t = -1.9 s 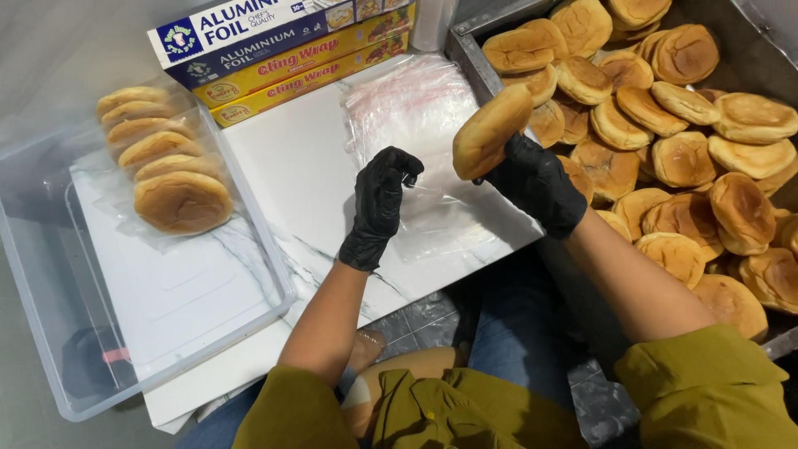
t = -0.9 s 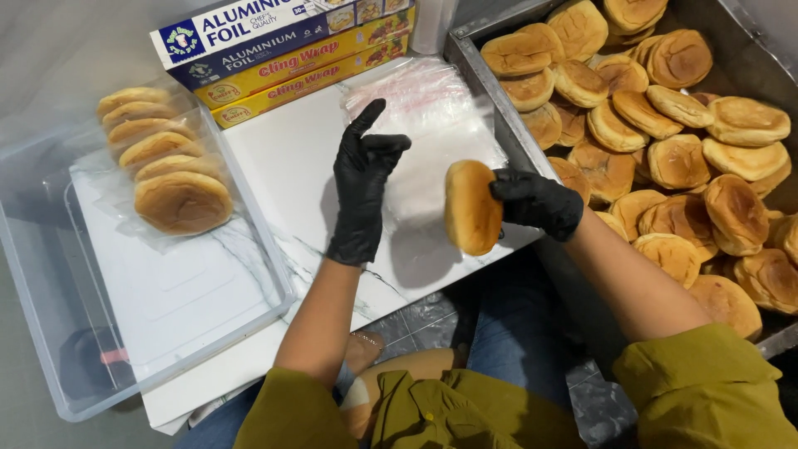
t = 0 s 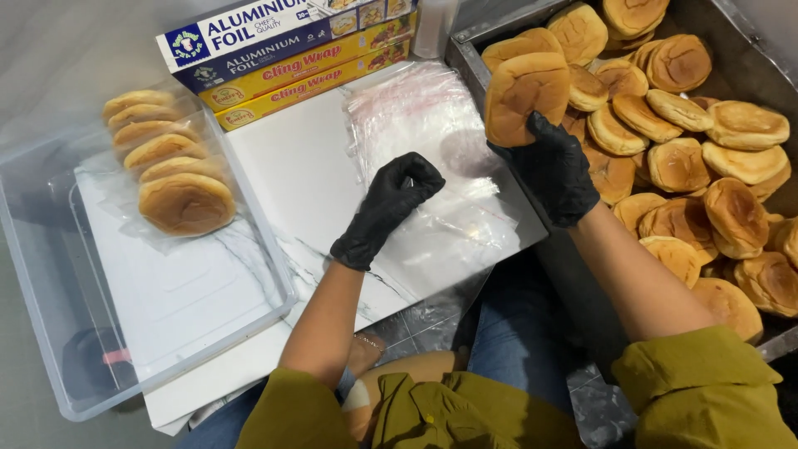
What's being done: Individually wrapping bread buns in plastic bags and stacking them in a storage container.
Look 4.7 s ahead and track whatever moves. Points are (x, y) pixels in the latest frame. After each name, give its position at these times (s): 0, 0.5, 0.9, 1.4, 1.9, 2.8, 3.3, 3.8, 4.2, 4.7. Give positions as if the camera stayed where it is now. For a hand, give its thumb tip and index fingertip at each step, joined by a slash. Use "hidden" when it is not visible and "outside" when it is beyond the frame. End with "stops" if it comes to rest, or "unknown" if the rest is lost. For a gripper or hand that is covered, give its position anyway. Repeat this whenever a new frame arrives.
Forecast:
golden bread bun: (526, 99) (475, 142) (467, 158) (470, 166) (470, 168) (465, 198) (462, 193) (465, 179) (459, 178) (456, 175)
clear plastic bag: (459, 227) (456, 226) (459, 226) (455, 222) (454, 221) (452, 219) (449, 214) (452, 204) stops
left hand: (446, 185)/(440, 170) (447, 193)/(438, 177) (444, 184)/(433, 176) (441, 178)/(429, 172) (420, 165)/(419, 173) (431, 169)/(426, 173) (428, 160)/(423, 167) (429, 170)/(429, 155) (453, 200)/(455, 177) (442, 189)/(447, 169)
right hand: (526, 98)/(509, 89) (474, 151)/(478, 119) (478, 155)/(486, 100) (467, 186)/(471, 116) (473, 173)/(474, 115) (467, 209)/(449, 157) (467, 189)/(458, 146) (468, 175)/(472, 133) (497, 131)/(471, 122) (461, 169)/(467, 129)

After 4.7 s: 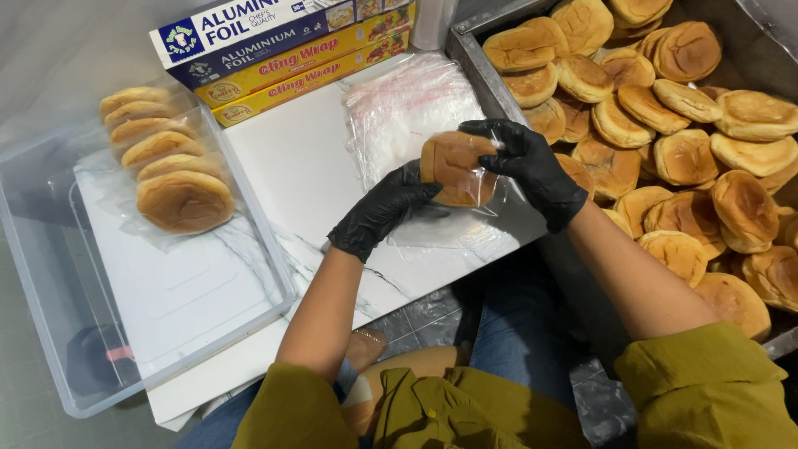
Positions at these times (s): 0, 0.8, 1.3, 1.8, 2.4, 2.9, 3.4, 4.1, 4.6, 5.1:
golden bread bun: (458, 168) (462, 179) (463, 180) (463, 180) (466, 183) (462, 195) (460, 214) (475, 140) (456, 155) (456, 156)
clear plastic bag: (456, 192) (456, 199) (457, 196) (458, 197) (455, 198) (451, 208) (450, 206) (474, 153) (466, 157) (466, 157)
left hand: (444, 183)/(449, 162) (445, 185)/(452, 160) (431, 158)/(449, 155) (425, 146)/(446, 133) (400, 140)/(435, 140) (438, 185)/(441, 154) (431, 168)/(438, 150) (439, 164)/(444, 141) (428, 157)/(430, 134) (431, 157)/(429, 130)
right hand: (463, 162)/(469, 121) (480, 136)/(480, 129) (476, 136)/(476, 129) (477, 136)/(478, 130) (469, 162)/(478, 131) (463, 175)/(468, 149) (461, 199)/(463, 166) (504, 117)/(516, 107) (519, 115)/(521, 109) (490, 182)/(500, 119)

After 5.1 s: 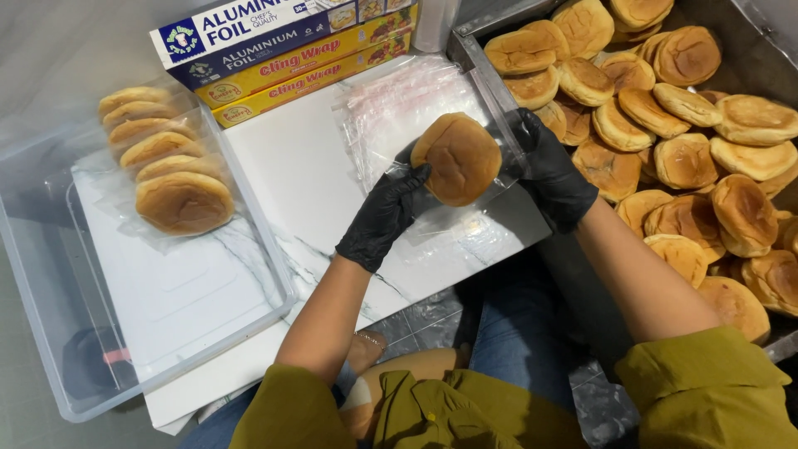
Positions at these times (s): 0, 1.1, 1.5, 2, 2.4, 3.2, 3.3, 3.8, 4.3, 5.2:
golden bread bun: (456, 158) (444, 167) (436, 163) (429, 157) (428, 157) (447, 174) (448, 175) (461, 160) (462, 151) (462, 145)
clear plastic bag: (466, 160) (458, 166) (454, 157) (445, 152) (446, 149) (468, 162) (470, 165) (483, 156) (484, 151) (484, 146)
left hand: (431, 160)/(429, 132) (423, 160)/(426, 138) (417, 155)/(419, 134) (410, 152)/(411, 131) (407, 149)/(408, 127) (432, 164)/(435, 135) (438, 163)/(438, 129) (467, 181)/(453, 131) (470, 201)/(457, 169) (443, 166)/(423, 128)
right hand: (490, 185)/(500, 121) (468, 159)/(472, 154) (515, 116)/(496, 120) (482, 158)/(490, 126) (542, 108)/(521, 102) (499, 132)/(487, 129) (499, 135)/(486, 133) (495, 132)/(479, 130) (500, 144)/(478, 139) (497, 143)/(482, 135)

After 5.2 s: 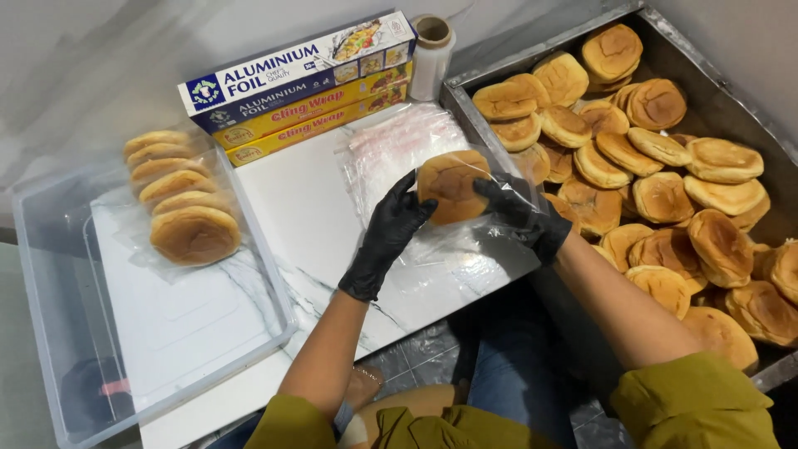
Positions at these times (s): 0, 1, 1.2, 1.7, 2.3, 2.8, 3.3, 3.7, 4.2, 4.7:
golden bread bun: (454, 186) (436, 194) (436, 195) (434, 197) (435, 200) (416, 187) (404, 182) (399, 174) (410, 177) (423, 185)
clear plastic bag: (474, 187) (460, 196) (461, 196) (457, 195) (457, 197) (438, 181) (427, 175) (421, 164) (429, 163) (438, 166)
left hand: (436, 205)/(418, 171) (436, 197)/(426, 172) (438, 198)/(428, 174) (429, 195)/(427, 175) (431, 199)/(429, 179) (413, 191)/(407, 171) (391, 180)/(390, 165) (387, 177)/(388, 161) (400, 185)/(398, 165) (410, 189)/(408, 165)
right hand: (486, 184)/(473, 176) (497, 202)/(486, 179) (497, 202)/(488, 175) (479, 203)/(475, 187) (492, 181)/(478, 174) (526, 156)/(484, 161) (478, 185)/(489, 179) (527, 162)/(511, 158) (468, 186)/(471, 178) (478, 171)/(489, 170)

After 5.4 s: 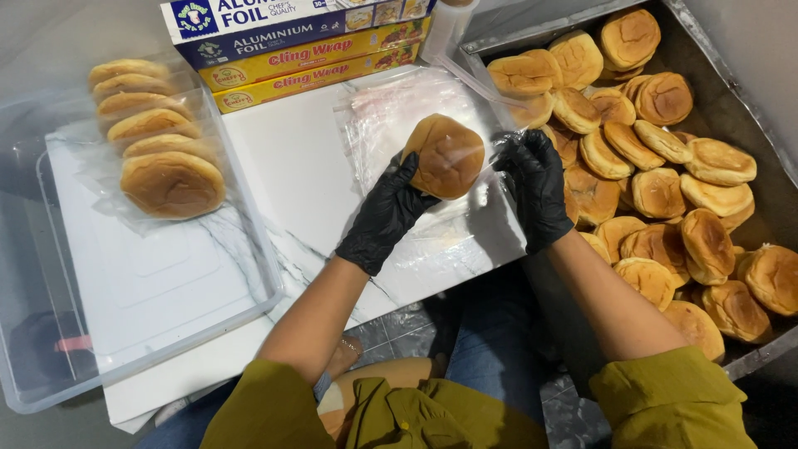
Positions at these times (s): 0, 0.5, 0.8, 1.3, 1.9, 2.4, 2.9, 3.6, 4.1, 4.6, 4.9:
golden bread bun: (443, 156) (441, 153) (440, 152) (444, 154) (459, 160) (468, 156) (459, 172) (457, 171) (454, 170) stops
clear plastic bag: (458, 137) (456, 134) (456, 133) (458, 135) (477, 139) (482, 132) (467, 152) (463, 152) (457, 152) (452, 157) (452, 158)
left hand: (418, 151)/(423, 139) (417, 144)/(423, 132) (414, 147)/(419, 133) (419, 149)/(423, 132) (432, 156)/(436, 129) (405, 145)/(406, 129) (421, 149)/(420, 125) (430, 159)/(422, 124) (419, 136)/(433, 125) stops
right hand: (505, 139)/(510, 143) (499, 144)/(498, 145) (475, 162)/(482, 156) (482, 156)/(491, 151) (449, 165)/(458, 148) (471, 161)/(480, 139) (455, 181)/(468, 151) (455, 181)/(469, 151) (453, 179)/(463, 153) (480, 148)/(487, 141) (492, 142)/(495, 140)

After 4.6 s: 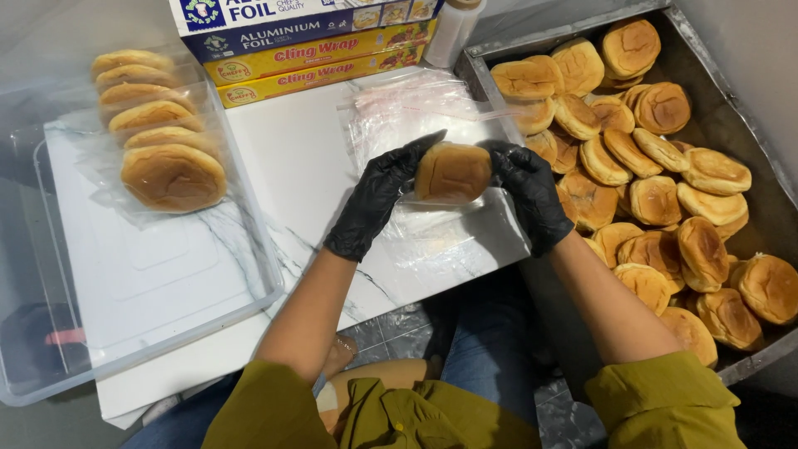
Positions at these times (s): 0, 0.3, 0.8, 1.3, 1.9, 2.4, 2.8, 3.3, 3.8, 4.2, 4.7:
golden bread bun: (453, 173) (454, 174) (451, 175) (459, 152) (454, 152) (454, 153) (453, 151) (452, 157) (448, 163) (451, 166) (453, 169)
left hand: (421, 140)/(432, 130) (427, 141)/(437, 131) (437, 157)/(436, 142) (422, 151)/(419, 142) (429, 155)/(422, 143) (421, 150)/(416, 141) (419, 147)/(412, 139) (409, 151)/(412, 146) (400, 149)/(390, 134) (395, 150)/(387, 133) (391, 153)/(390, 135)
right hand: (484, 151)/(491, 144) (497, 145)/(499, 143) (501, 144)/(502, 145) (507, 143)/(506, 135) (490, 154)/(494, 138) (509, 146)/(511, 147) (509, 145)/(508, 146) (504, 143)/(503, 144) (491, 146)/(497, 145) (503, 137)/(502, 148) (491, 148)/(497, 159)

